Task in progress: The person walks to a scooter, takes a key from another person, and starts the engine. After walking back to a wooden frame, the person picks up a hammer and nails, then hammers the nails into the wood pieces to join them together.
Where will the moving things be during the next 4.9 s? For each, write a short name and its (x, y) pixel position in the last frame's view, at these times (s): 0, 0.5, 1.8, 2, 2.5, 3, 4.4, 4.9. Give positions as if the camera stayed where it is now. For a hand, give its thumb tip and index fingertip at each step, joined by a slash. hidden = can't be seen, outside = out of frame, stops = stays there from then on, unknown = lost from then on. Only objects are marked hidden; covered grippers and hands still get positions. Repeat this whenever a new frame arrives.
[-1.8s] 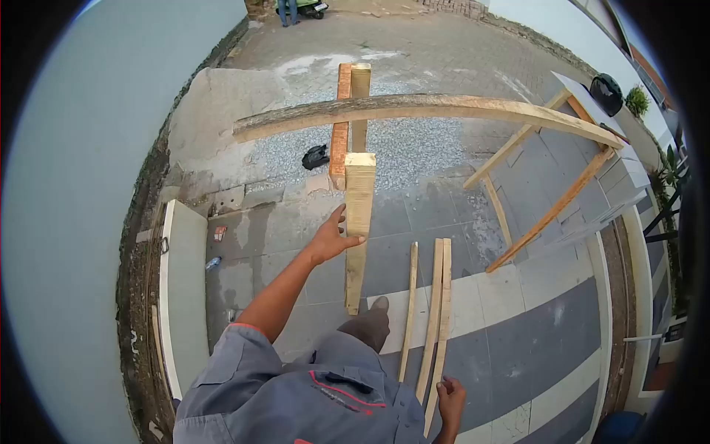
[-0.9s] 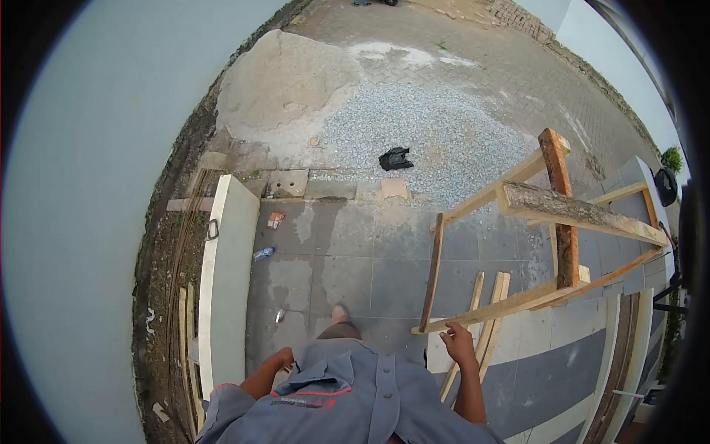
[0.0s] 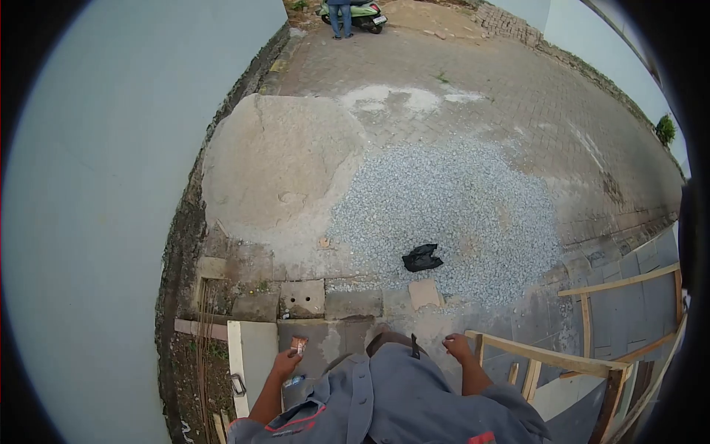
left hand: (301, 355)/(296, 353) (284, 243)/(282, 252) outside outside outside outside outside (376, 1)/(369, 2)
right hand: (444, 344)/(447, 341) (415, 176)/(418, 174) (427, 80)/(431, 83) (430, 114)/(428, 113) (447, 33)/(450, 34) (438, 47)/(440, 50) outside outside

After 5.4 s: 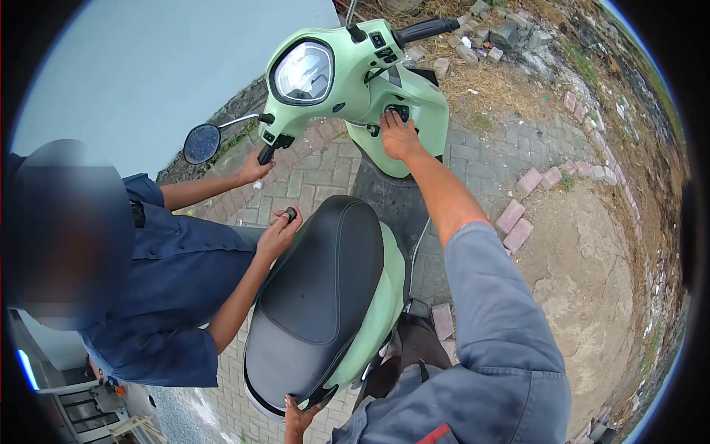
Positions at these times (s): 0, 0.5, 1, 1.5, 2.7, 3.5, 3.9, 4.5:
right hand: (388, 139)/(385, 117) (390, 132)/(382, 112) (311, 206)/(311, 210) (298, 217)/(297, 215) (302, 203)/(302, 198) (390, 174)/(397, 161) (402, 222)/(409, 208) (419, 239)/(424, 228)

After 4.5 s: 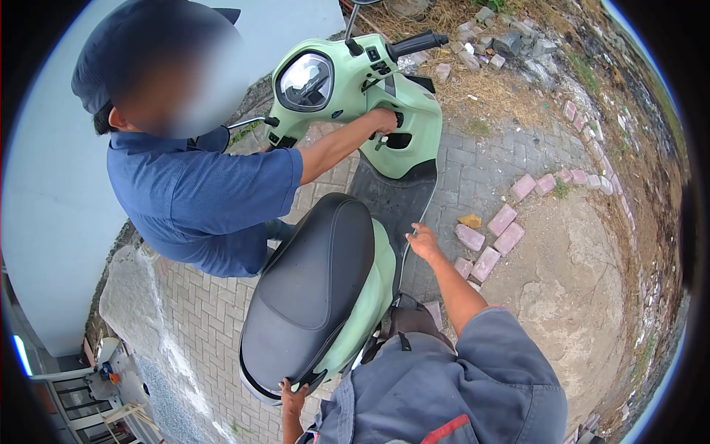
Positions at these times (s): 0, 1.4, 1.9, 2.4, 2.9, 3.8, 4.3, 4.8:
left hand: (308, 387)/(283, 379) outside outside outside outside outside (155, 435)/(159, 435) (150, 425)/(152, 426)
right hand: (407, 234)/(413, 224) (309, 378)/(302, 362) (273, 422)/(260, 417) (232, 440)/(228, 436) (219, 411)/(217, 405) (155, 397)/(155, 393) (160, 403)/(163, 402) (121, 386)/(121, 384)

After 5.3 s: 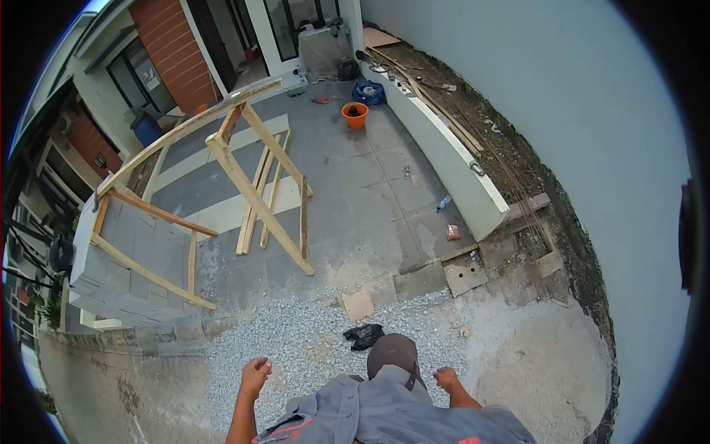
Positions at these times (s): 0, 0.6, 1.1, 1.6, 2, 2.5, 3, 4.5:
left hand: (270, 365)/(268, 361) (333, 257)/(325, 263) (332, 150)/(328, 156) (321, 118)/(317, 125) (315, 127)/(314, 133) (303, 64)/(306, 70) (313, 59)/(314, 61) (272, 76)/(273, 78)
right hand: (430, 378)/(436, 377) (429, 152)/(431, 150) (408, 157)/(413, 160) (402, 116)/(404, 119) (364, 77)/(365, 79) (348, 98)/(353, 102) (353, 94)/(353, 96) (252, 122)/(249, 126)

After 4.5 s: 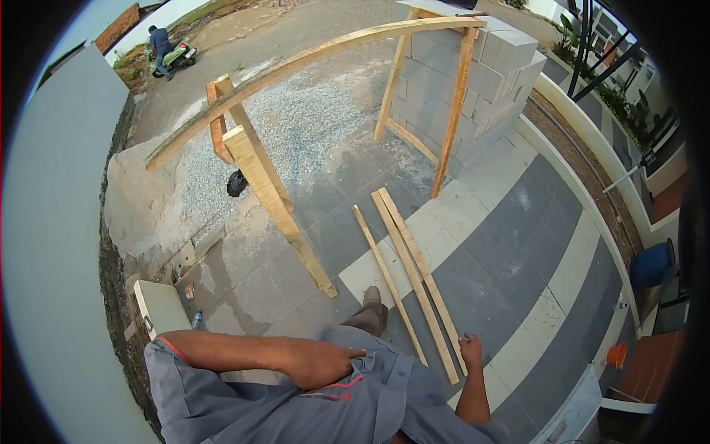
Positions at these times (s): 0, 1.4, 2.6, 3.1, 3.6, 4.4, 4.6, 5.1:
claw hammer: (470, 16) (470, 16) outside (485, 91) (471, 156) (402, 108) (367, 104) (282, 71)
metal nails: hidden hidden (490, 177) (493, 221) (515, 109) (389, 142) (295, 202) (203, 188)
left hand: (325, 379)/(323, 375) (533, 141)/(532, 141) (484, 174)/(481, 175) (485, 215)/(484, 219) (512, 107)/(514, 110) (391, 137)/(380, 138) (297, 200)/(291, 196) (221, 181)/(208, 175)
right hand: (459, 340)/(465, 335) (522, 106)/(518, 100) outside (483, 95)/(482, 97) (469, 160)/(471, 162) (403, 113)/(405, 112) (362, 113)/(365, 111) (277, 84)/(280, 76)

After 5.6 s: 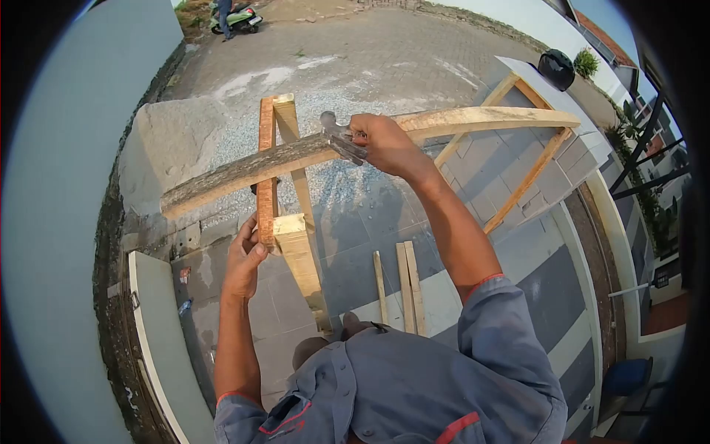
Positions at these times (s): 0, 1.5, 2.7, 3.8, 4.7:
claw hammer: (344, 142) (353, 136) (350, 136) (350, 121) (254, 90)
long wooden beam with bark edge: (416, 125) (379, 135) (375, 133) (368, 131) (394, 125)
wooden trestle frame with reddish top bar: (292, 211) (293, 218) (264, 196) (270, 208) (270, 208)
left hand: (264, 244)/(264, 214) (249, 185)/(274, 193) (219, 170)/(240, 169) (222, 133)/(234, 123) (230, 141)/(236, 148)
right hand: (355, 144)/(358, 140) (347, 146)/(359, 141) (353, 144)/(353, 135) (333, 137)/(344, 123) (257, 111)/(265, 95)

